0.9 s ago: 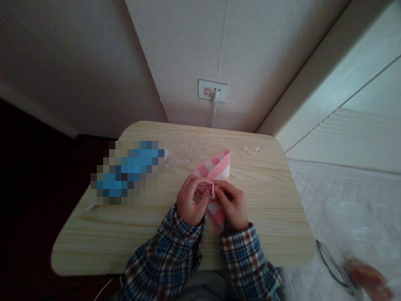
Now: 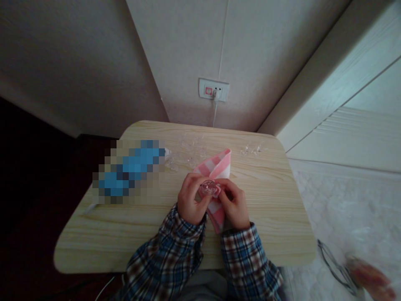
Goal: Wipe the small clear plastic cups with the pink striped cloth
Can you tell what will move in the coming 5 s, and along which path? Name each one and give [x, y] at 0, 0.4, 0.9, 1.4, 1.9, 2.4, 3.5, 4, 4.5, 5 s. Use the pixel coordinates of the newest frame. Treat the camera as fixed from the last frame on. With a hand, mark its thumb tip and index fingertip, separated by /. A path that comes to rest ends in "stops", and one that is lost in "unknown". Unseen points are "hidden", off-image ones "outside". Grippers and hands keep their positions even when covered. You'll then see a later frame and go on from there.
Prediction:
right hand: [218, 191]/[212, 184] [213, 195]/[207, 191] [213, 194]/[209, 186] [213, 194]/[207, 187] [216, 192]/[207, 187] [214, 193]/[208, 186] [217, 192]/[211, 183] stops

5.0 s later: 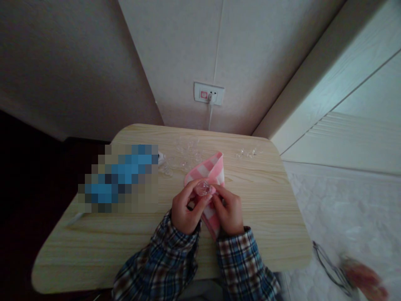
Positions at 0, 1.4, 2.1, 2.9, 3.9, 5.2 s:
small clear plastic stemmed cup: [202, 190] [201, 190] [198, 191] [198, 190] [195, 193] [208, 200]
left hand: [210, 196]/[205, 183] [210, 194]/[203, 187] [211, 194]/[198, 190] [208, 192]/[201, 190] [206, 190]/[200, 194] [214, 199]/[208, 207]
right hand: [213, 195]/[206, 188] [212, 196]/[206, 188] [209, 197]/[204, 189] [211, 197]/[206, 192] [213, 193]/[210, 187] [224, 190]/[217, 194]

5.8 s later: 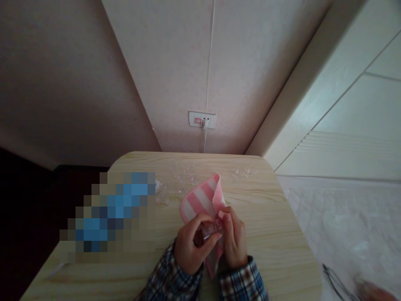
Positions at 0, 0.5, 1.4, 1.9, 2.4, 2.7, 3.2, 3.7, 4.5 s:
small clear plastic stemmed cup: [209, 229] [210, 229] [210, 229] [211, 227] [207, 228] [206, 226] [208, 223] [206, 216] [205, 218]
left hand: [218, 233]/[214, 225] [217, 231]/[213, 230] [219, 234]/[216, 227] [220, 235]/[217, 221] [206, 223]/[211, 217] [208, 221]/[212, 215] [213, 225]/[213, 217] [209, 221]/[207, 210] [209, 221]/[208, 212]
right hand: [228, 217]/[218, 218] [230, 217]/[218, 215] [228, 216]/[217, 217] [229, 215]/[218, 218] [228, 215]/[218, 212] [227, 215]/[224, 210] [225, 218]/[221, 215] [224, 218]/[216, 210] [219, 217]/[217, 216]

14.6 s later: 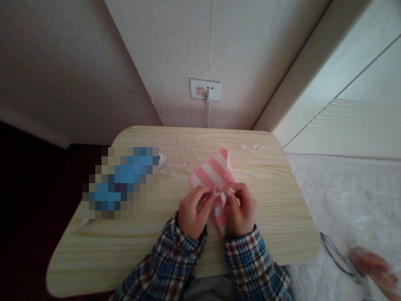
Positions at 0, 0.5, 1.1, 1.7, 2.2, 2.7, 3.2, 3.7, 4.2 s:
pink and white striped cloth: [214, 184] [218, 184] [216, 185] [221, 175] [227, 169] [228, 167] [231, 166] [228, 167] [222, 166]
small clear plastic stemmed cup: [214, 192] [216, 189] [216, 191] [218, 184] [223, 179] [219, 170] [226, 168] [224, 172] [225, 172]
left hand: [215, 197]/[216, 195] [212, 196]/[214, 195] [212, 196]/[214, 198] [215, 192]/[218, 194] [219, 184]/[221, 185] [218, 179]/[219, 184] [224, 174]/[222, 182] [227, 176]/[224, 186] [226, 175]/[226, 184]
right hand: [228, 192]/[225, 191] [232, 189]/[229, 186] [227, 189]/[226, 190] [232, 173]/[230, 171] [235, 168]/[233, 167] [233, 168]/[231, 168] [237, 162]/[236, 164] [237, 163]/[236, 166] [240, 164]/[238, 167]

